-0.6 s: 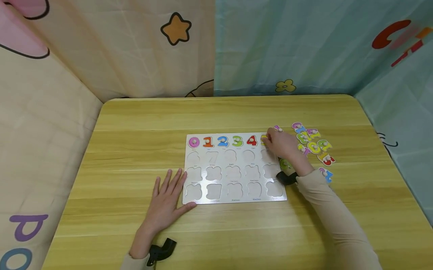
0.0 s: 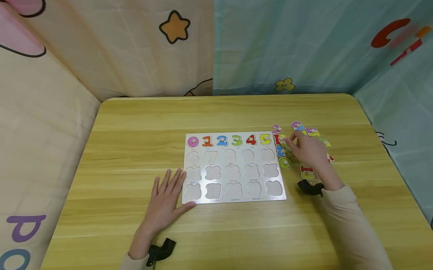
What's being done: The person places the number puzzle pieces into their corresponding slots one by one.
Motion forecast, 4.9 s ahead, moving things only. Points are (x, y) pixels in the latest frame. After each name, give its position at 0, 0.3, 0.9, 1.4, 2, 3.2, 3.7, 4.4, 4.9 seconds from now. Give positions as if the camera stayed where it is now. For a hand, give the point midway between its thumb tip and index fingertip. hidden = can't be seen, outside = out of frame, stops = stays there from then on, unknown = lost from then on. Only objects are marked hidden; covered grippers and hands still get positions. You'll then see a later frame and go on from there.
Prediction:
orange number 6 piece: (311, 186) (311, 186) (311, 186) (313, 185) (306, 182) (190, 157) stops
right hand: (288, 142) (307, 141) (319, 161) (313, 189) (303, 184) (187, 158) (189, 154) (191, 156) (252, 126)

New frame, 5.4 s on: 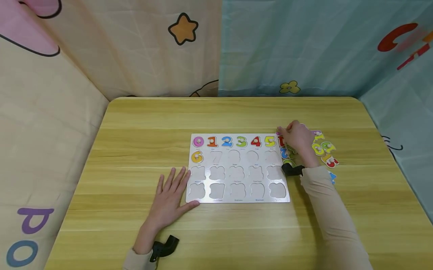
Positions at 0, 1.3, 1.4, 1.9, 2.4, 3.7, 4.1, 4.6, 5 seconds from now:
pink number 7 piece: (280, 130) (216, 155) stops
yellow number 8 piece: (318, 149) (318, 149) (318, 149) (318, 149) (318, 149) hidden (317, 147) (317, 148) (283, 149)
right hand: (284, 130) (216, 156) (216, 155) (215, 155) (215, 155) (297, 147) (318, 147) (321, 148) (285, 148)

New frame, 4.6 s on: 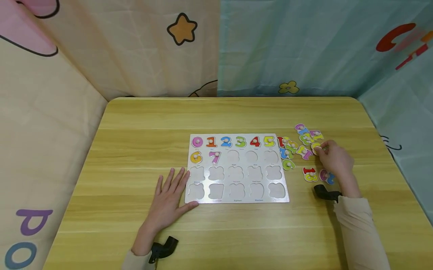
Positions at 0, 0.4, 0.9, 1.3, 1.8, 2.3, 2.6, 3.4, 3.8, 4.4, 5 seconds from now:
yellow number 8 piece: (316, 148) (282, 149) (235, 156) stops
green number 9 piece: (288, 165) (288, 165) (288, 165) (288, 165) (288, 165) (288, 165) (288, 165) (287, 164) (287, 164) (286, 163) (249, 156)
right hand: (319, 148) (284, 148) (235, 158) (232, 158) (232, 158) (232, 158) (232, 158) (278, 161) (289, 166) (285, 164) (250, 158)

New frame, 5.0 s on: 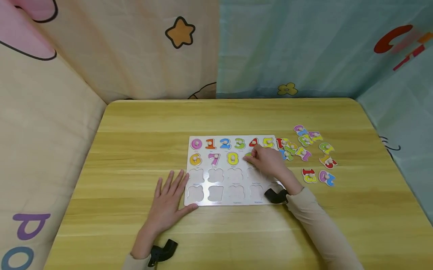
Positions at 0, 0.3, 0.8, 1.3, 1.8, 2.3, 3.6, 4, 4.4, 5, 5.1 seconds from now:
blue and pink number 10 piece: (300, 130) (300, 130) (300, 130) (300, 130) (299, 130) (299, 130) (269, 158) stops
right hand: (249, 159) (248, 159) (248, 159) (251, 155) (298, 130) (301, 130) (270, 159) (270, 160) (270, 159) (273, 160) (277, 159)

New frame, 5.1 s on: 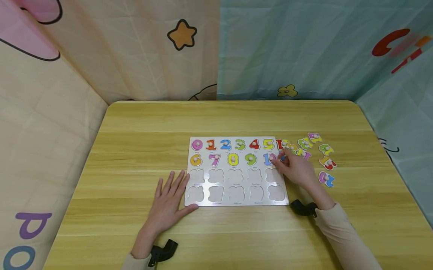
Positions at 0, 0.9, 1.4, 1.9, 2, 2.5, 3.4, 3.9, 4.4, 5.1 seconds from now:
yellow and red number 11 piece: (282, 144) (280, 145) (280, 144) (281, 134) (281, 135) (281, 133) (204, 179) (194, 176) stops
small yellow, orange and green piece: (288, 146) hidden hidden (286, 127) stops
right hand: (276, 160) (285, 147) (285, 145) (283, 138) (283, 138) (284, 139) (208, 178) (195, 177) (194, 177) (215, 169)

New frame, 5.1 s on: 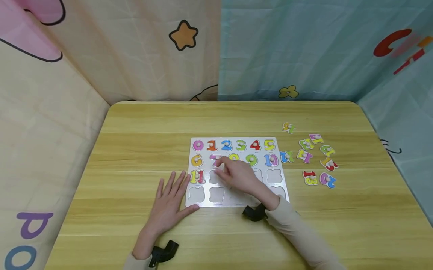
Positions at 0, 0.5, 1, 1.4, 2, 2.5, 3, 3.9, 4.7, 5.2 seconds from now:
green and blue number 12 piece: (286, 157) (286, 157) (284, 158) (286, 152) (235, 171) (214, 176) stops
right hand: (216, 170) (282, 152) (287, 160) (291, 153) (236, 173) (215, 178) (213, 177) (228, 162) (311, 143) (311, 143)

